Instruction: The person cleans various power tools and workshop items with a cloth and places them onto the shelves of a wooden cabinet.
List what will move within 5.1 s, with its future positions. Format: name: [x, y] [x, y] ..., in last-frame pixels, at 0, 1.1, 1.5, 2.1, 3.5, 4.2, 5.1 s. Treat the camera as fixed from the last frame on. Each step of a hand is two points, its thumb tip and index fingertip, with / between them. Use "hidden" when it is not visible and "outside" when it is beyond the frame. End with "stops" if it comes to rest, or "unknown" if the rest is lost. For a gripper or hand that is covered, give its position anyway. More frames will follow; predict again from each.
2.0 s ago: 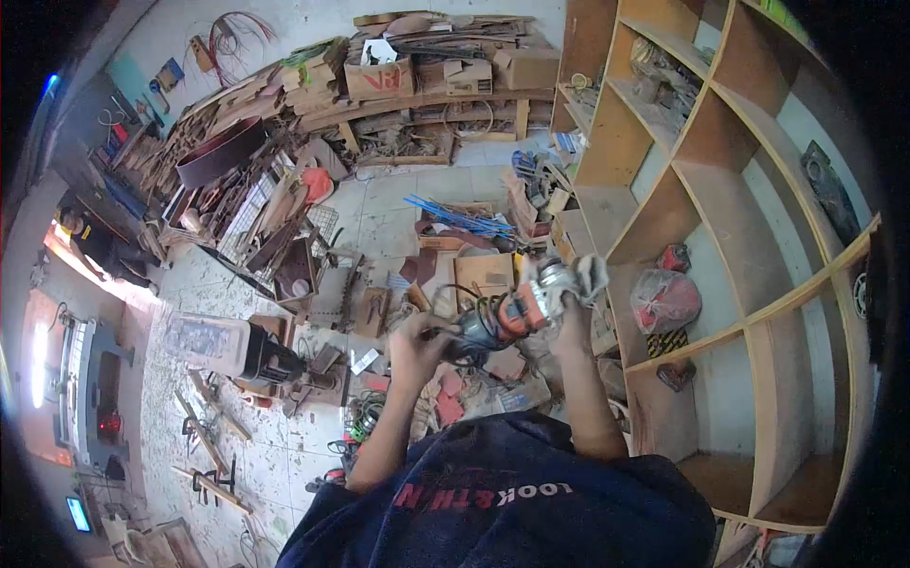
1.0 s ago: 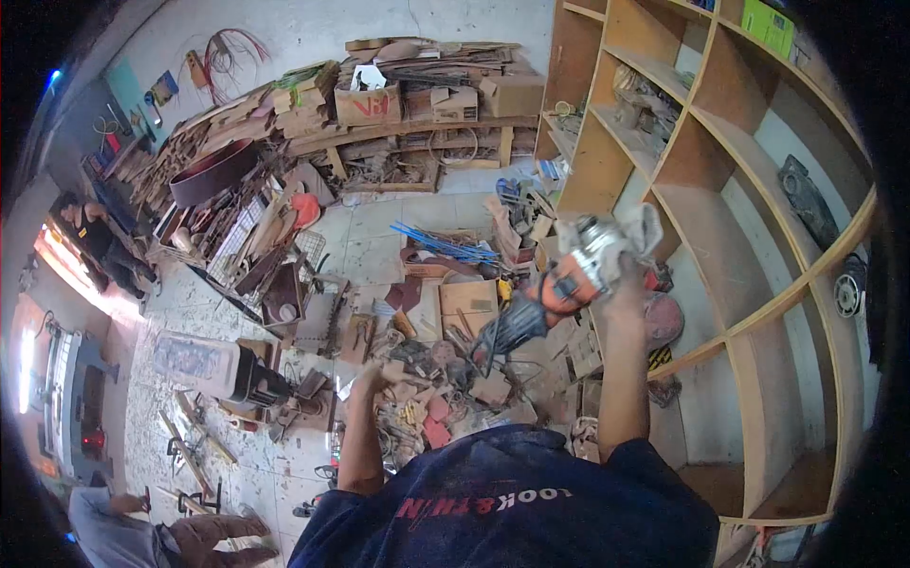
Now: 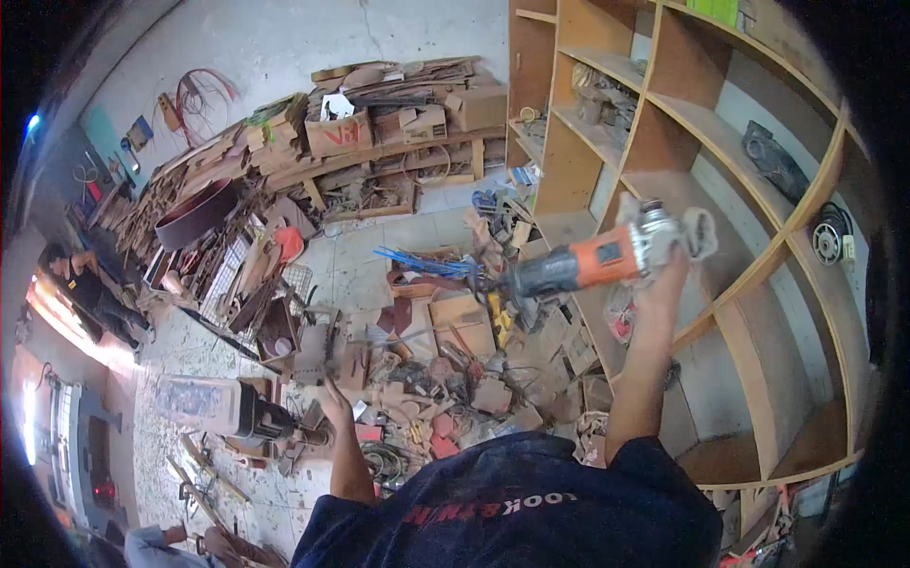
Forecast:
orange and black angle grinder with cord: [586, 264] [626, 270] [636, 264] [493, 259] [248, 257] [401, 311] [349, 336]
grey-white cleaning cloth: [694, 234] [707, 221] [721, 201] [516, 311] [520, 375] [484, 320] [482, 353]
left hand: [337, 383]/[336, 386] [425, 406]/[419, 401] [410, 411]/[402, 406] [486, 273]/[510, 272] [264, 254]/[281, 236] [400, 353]/[417, 303] [350, 360]/[374, 326]
right hand: [666, 234]/[652, 217] [710, 217]/[686, 201] [728, 207]/[701, 188] [494, 298]/[514, 266] [517, 369]/[515, 357] [475, 314]/[471, 284] [455, 340]/[441, 312]

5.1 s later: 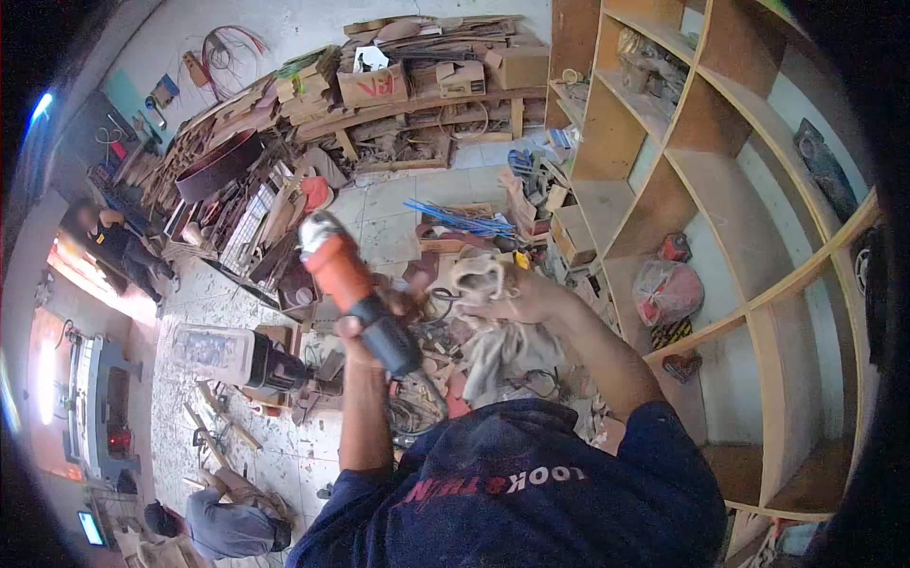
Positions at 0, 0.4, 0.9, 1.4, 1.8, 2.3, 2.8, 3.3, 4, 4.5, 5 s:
orange and black angle grinder with cord: [355, 295] [345, 273] [123, 291] [329, 315] [441, 305] [498, 331] [466, 306] [412, 294] [448, 318] [430, 341] [487, 369]
grey-white cleaning cloth: [498, 324] [531, 306] [590, 412] [487, 351] [515, 392] hidden hidden hidden hidden hidden hidden
left hand: [353, 322]/[383, 286] [318, 303]/[364, 272] [101, 302]/[113, 257] [311, 328]/[343, 293] [462, 337]/[458, 309] [485, 339]/[490, 308] [469, 354]/[475, 316] [424, 324]/[411, 301] [446, 351]/[423, 320] [426, 370]/[411, 348] [459, 394]/[464, 363]
right hand: [469, 308]/[458, 275] [532, 314]/[538, 286] [590, 393]/[596, 376] [484, 343]/[478, 309] [480, 363]/[472, 332] [528, 354]/[514, 308] [488, 339]/[490, 353] [464, 355]/[466, 359] [484, 359]/[486, 362] [448, 401]/[448, 399] [471, 330]/[485, 334]

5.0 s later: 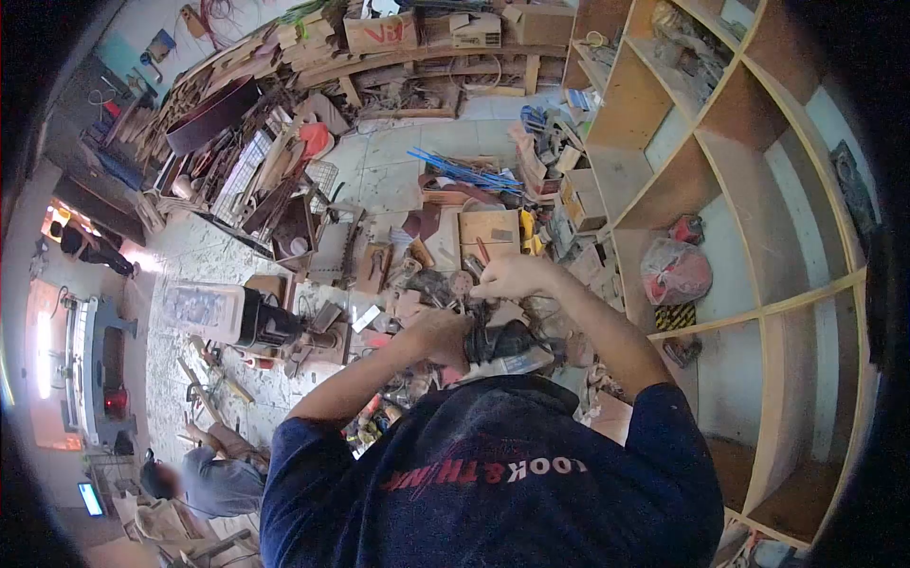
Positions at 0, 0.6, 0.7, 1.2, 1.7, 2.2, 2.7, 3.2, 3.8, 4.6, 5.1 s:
orange and black angle grinder with cord: [491, 341] [455, 318] [439, 307] [468, 324] [478, 308] [496, 348] [552, 391] [576, 358] [570, 332] [550, 329] [520, 310]
left hand: [459, 366]/[467, 331] [446, 343]/[436, 305] [438, 339]/[426, 299] [458, 354]/[476, 305] [471, 333]/[486, 317] [483, 369]/[480, 340] [523, 396]/[549, 372] [577, 376]/[591, 357] [554, 349]/[562, 342] [541, 343]/[557, 335] [509, 300]/[528, 298]
right hand: [476, 298]/[490, 302] [513, 342]/[522, 344] [510, 342]/[520, 345] [511, 313]/[512, 320] [505, 376]/[507, 382] [507, 369]/[513, 376] [576, 338]/[570, 338] [589, 383]/[585, 384] [565, 419]/[560, 412] [561, 375]/[552, 378] [515, 339]/[520, 322]

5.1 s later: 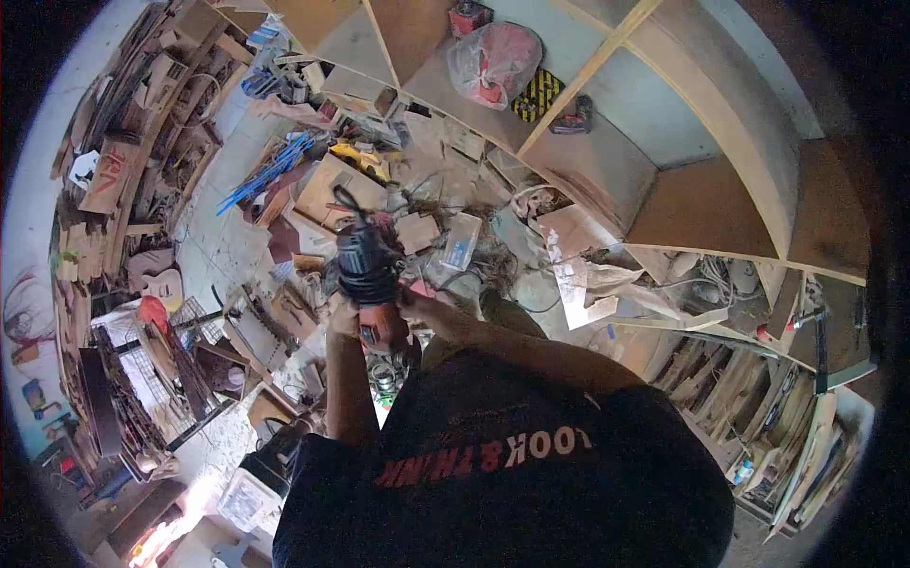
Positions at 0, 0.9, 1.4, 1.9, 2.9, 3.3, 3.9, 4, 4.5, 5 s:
orange and black angle grinder with cord: [373, 284] [337, 339] hidden hidden [388, 99] hidden hidden hidden hidden hidden
grey-white cleaning cloth: hidden hidden [460, 287] [492, 254] [612, 321] outside hidden hidden hidden hidden
left hand: [351, 295]/[372, 259] [346, 327]/[364, 307] [392, 244]/[402, 242] [405, 240]/[415, 239] [447, 209]/[460, 117] unknown
right hand: [393, 317]/[386, 289] [410, 319]/[412, 323] [486, 277]/[490, 271] [492, 254]/[493, 252] [627, 240]/[621, 211] [638, 446]/[812, 325] unknown

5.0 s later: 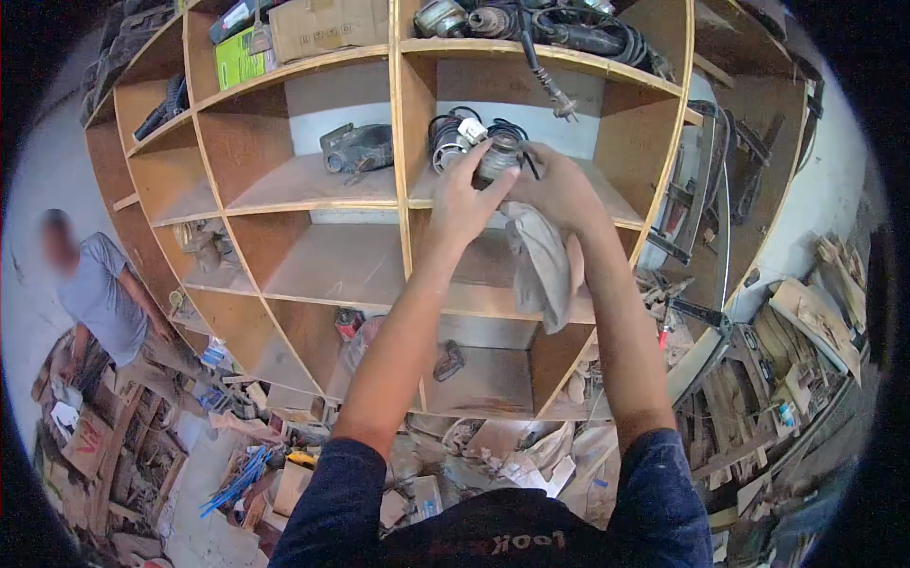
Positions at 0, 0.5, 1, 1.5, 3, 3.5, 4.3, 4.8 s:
grey-white cleaning cloth: [540, 263] [506, 296] [426, 502] hidden hidden [382, 497] [356, 469] [288, 494]
dusty red engine-powered tool: [386, 505] [386, 505] [386, 505] [386, 505] [380, 509] [369, 517] [334, 513] [322, 529]
left hand: [504, 168]/[488, 138] [471, 271]/[454, 245] [429, 499]/[441, 492] [401, 531]/[393, 535] [373, 515]/[363, 501] [359, 529]/[345, 508] [302, 537]/[304, 521] [292, 524]/[301, 495]
right hand: [508, 180]/[524, 144] [526, 224]/[544, 204] [424, 503]/[423, 489] [477, 529]/[473, 519] [478, 509]/[481, 510] [374, 485]/[364, 496] [344, 450]/[325, 469] [322, 501]/[312, 473]

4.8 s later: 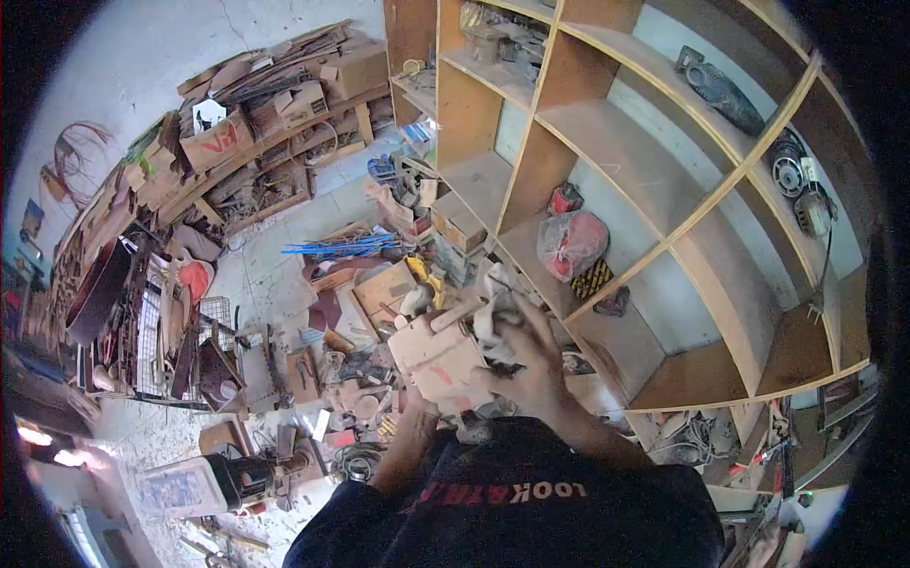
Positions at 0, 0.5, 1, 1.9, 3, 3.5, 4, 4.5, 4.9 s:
grey-white cleaning cloth: [493, 312] [441, 280] [560, 271] [507, 305] [582, 323] [564, 332] [565, 349] [580, 341] [528, 314]
dusty red engine-powered tool: [444, 358] [434, 324] [477, 315] [500, 356] [505, 361] [499, 364] [499, 363] [495, 352] [504, 375]
left hand: [409, 329]/[440, 309] [386, 328]/[416, 297] [413, 320]/[436, 303] [447, 341]/[472, 329] [483, 316]/[476, 297] [511, 315]/[494, 303] [489, 342]/[498, 331] stops
right hand: [495, 339]/[510, 306] [452, 310]/[451, 273] [541, 294]/[551, 287] [498, 344]/[493, 329] [603, 324]/[561, 308] [573, 336]/[545, 319] [578, 348]/[549, 334] [583, 352]/[577, 336] [524, 325]/[530, 308]

